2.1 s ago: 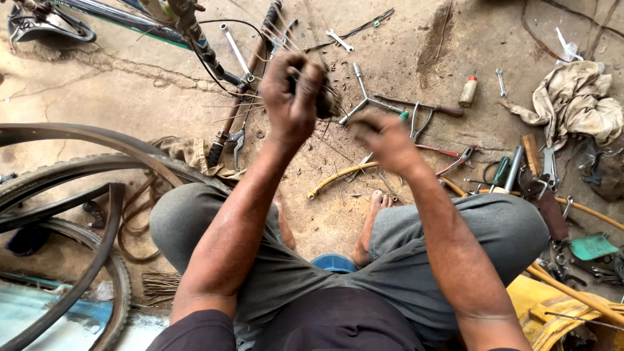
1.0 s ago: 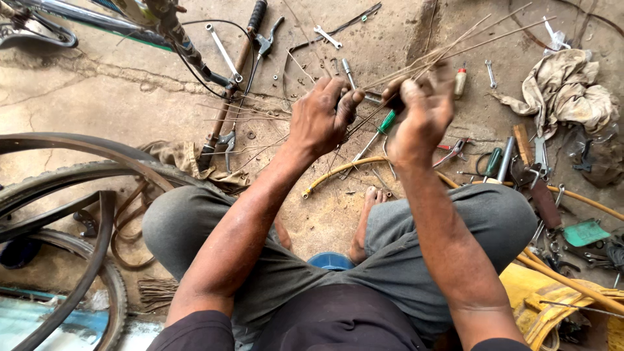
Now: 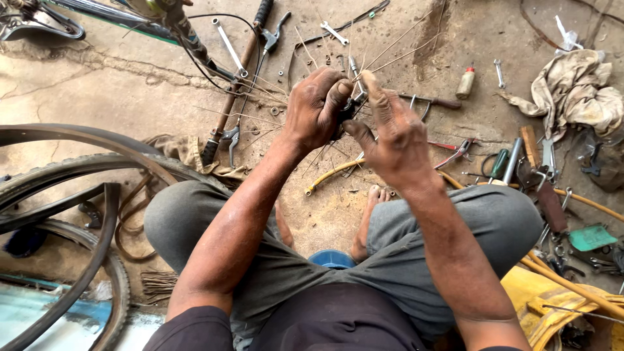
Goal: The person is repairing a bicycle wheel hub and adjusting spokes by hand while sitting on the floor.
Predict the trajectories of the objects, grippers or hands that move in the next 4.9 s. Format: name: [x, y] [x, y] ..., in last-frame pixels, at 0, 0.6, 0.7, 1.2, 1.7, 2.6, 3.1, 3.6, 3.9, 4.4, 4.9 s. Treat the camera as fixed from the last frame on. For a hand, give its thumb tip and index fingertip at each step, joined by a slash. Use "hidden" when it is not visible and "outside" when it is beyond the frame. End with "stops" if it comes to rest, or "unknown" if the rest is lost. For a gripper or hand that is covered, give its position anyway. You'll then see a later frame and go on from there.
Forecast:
black bicycle wheel hub with spokes: [341, 107] [333, 108] [334, 109] [339, 112] [323, 94] [339, 110] [298, 95] [292, 98] [291, 103] [302, 109] [304, 110]
left hand: [345, 85]/[341, 92] [339, 77]/[329, 94] [340, 83]/[330, 98] [349, 85]/[338, 98] [308, 50]/[319, 77] [357, 100]/[338, 84] [287, 65]/[301, 82] [276, 57]/[294, 77] [271, 47]/[291, 74] [282, 47]/[302, 80] [301, 66]/[309, 88]
right hand: [343, 127]/[364, 72] [341, 129]/[345, 99] [353, 115]/[355, 103] [358, 106]/[364, 115] [338, 127]/[340, 103] [350, 107]/[350, 100] [428, 82]/[426, 82] [475, 74]/[450, 84] [443, 82]/[440, 70] [336, 135]/[342, 117] [344, 140]/[345, 135]

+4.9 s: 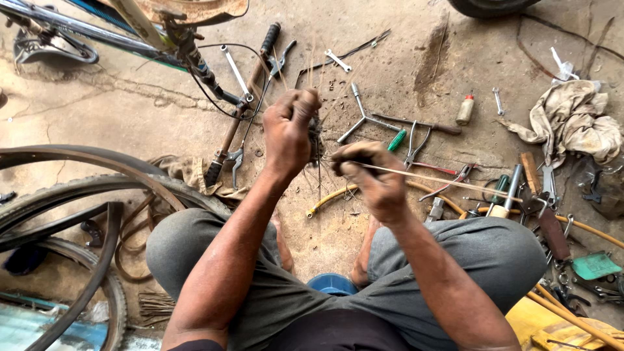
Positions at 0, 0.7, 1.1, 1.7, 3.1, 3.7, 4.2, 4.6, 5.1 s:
black bicycle wheel hub with spokes: [309, 135] [333, 141] [324, 120] [307, 123] [330, 137] [330, 139] [344, 156] [347, 151] [340, 143]
left hand: [309, 94]/[315, 113] [331, 110]/[338, 135] [305, 87]/[333, 108] [272, 85]/[307, 97] [319, 118]/[345, 103] [336, 120]/[331, 132] [342, 137]/[352, 144] [363, 158]/[343, 150] [340, 139]/[332, 138]
right hand: [347, 164]/[348, 159] [350, 128]/[347, 125] [326, 146]/[343, 146] [326, 159]/[333, 150] [360, 139]/[350, 125] [371, 144]/[370, 137] [354, 134]/[358, 134] [398, 111]/[386, 97] [356, 130]/[371, 134]

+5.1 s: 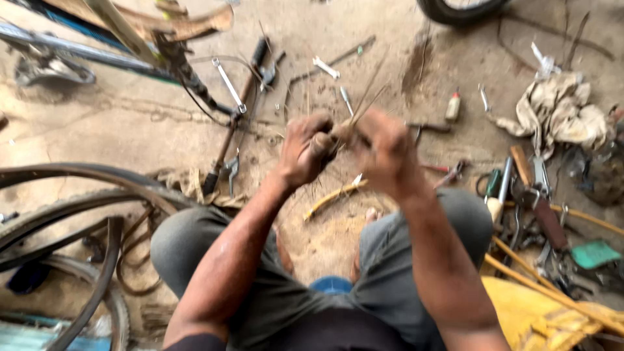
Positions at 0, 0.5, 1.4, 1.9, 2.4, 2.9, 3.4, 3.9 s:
black bicycle wheel hub with spokes: [326, 146] [322, 142] [321, 149] [299, 135] [309, 141] [318, 146] [304, 147] [316, 154]
left hand: [323, 142]/[319, 142] [329, 147]/[325, 143] [319, 135]/[327, 136] [290, 132]/[307, 126] [315, 141]/[317, 143] [323, 146]/[326, 145] [292, 134]/[315, 133] [304, 152]/[322, 142]
right hand: [340, 133]/[355, 136] [358, 127]/[363, 87] [328, 135]/[325, 125] [349, 178]/[333, 154] [392, 177]/[375, 169] [356, 161]/[357, 147] [346, 140]/[350, 131] [372, 105]/[359, 95]

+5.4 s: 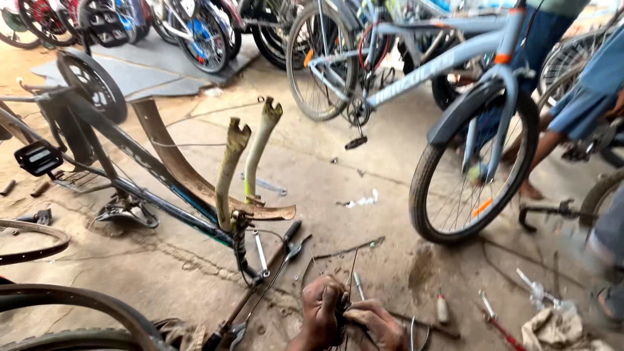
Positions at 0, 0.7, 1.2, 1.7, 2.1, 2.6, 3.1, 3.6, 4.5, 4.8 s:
black bicycle wheel hub with spokes: [339, 312] [326, 290] [324, 301] [327, 286] [334, 276] [335, 273] [359, 291] [347, 286] [321, 271] [325, 275]
left hand: [332, 285]/[338, 301] [300, 258]/[320, 271] [307, 264]/[326, 278] [317, 254]/[330, 263] [330, 254]/[337, 254] [325, 251]/[342, 253] [360, 275]/[360, 282] [334, 257]/[354, 271] [300, 248]/[324, 254] [309, 255]/[330, 260]
right hand: [347, 324]/[348, 314] [328, 328]/[341, 296] [328, 322]/[337, 302] [336, 309]/[344, 291] [343, 294]/[352, 279] [355, 298]/[358, 284] [372, 275]/[375, 269] [353, 283]/[369, 280] [334, 312]/[334, 296] [340, 302]/[347, 280]

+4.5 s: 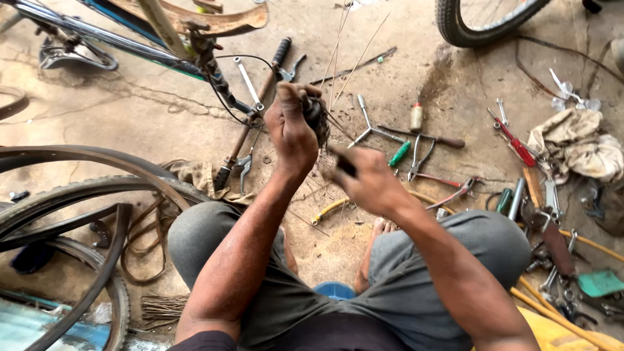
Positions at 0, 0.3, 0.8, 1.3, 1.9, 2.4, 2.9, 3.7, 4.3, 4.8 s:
black bicycle wheel hub with spokes: [313, 119] [319, 124] [302, 118] [293, 119] [318, 130] [316, 129] [306, 127] [298, 127] [292, 119] [332, 136]
left hand: [282, 91]/[316, 99] [294, 98]/[324, 104] [270, 87]/[309, 98] [258, 78]/[299, 98] [307, 92]/[323, 118] [306, 97]/[318, 116] [295, 96]/[310, 113] [328, 124]/[309, 120] [294, 97]/[293, 113] [328, 107]/[335, 124]
right hand: [333, 162]/[332, 147] [339, 152]/[346, 129] [338, 174]/[340, 172] [350, 158]/[353, 149] [360, 133]/[359, 125] [381, 124]/[369, 135] [321, 172]/[323, 173] [342, 157]/[341, 151] [334, 190]/[329, 191] [333, 146]/[348, 144]

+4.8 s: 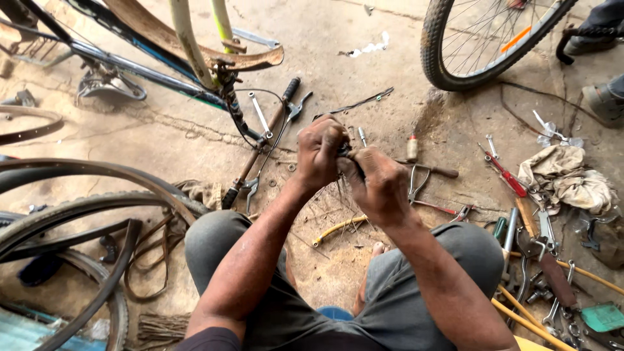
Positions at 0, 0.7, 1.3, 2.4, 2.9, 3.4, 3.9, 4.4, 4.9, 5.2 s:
black bicycle wheel hub with spokes: [338, 154] [352, 159] [349, 152] [354, 158] [348, 158] [332, 142] [328, 137] [331, 140] [330, 130] [314, 138]
left hand: [336, 128]/[341, 144] [344, 134]/[355, 147] [357, 132]/[354, 148] [359, 131]/[365, 140] [353, 126]/[360, 136] [322, 115]/[341, 124] [307, 111]/[327, 122] [318, 119]/[331, 127] [319, 113]/[330, 124] [287, 106]/[305, 115]
right hand: [339, 163]/[353, 163] [366, 148]/[353, 141] [397, 131]/[389, 133] [430, 131]/[419, 137] [355, 150]/[363, 159] [339, 186]/[344, 170] [342, 175]/[346, 171] [341, 183]/[334, 182] [347, 186]/[349, 179] [339, 186]/[339, 175]

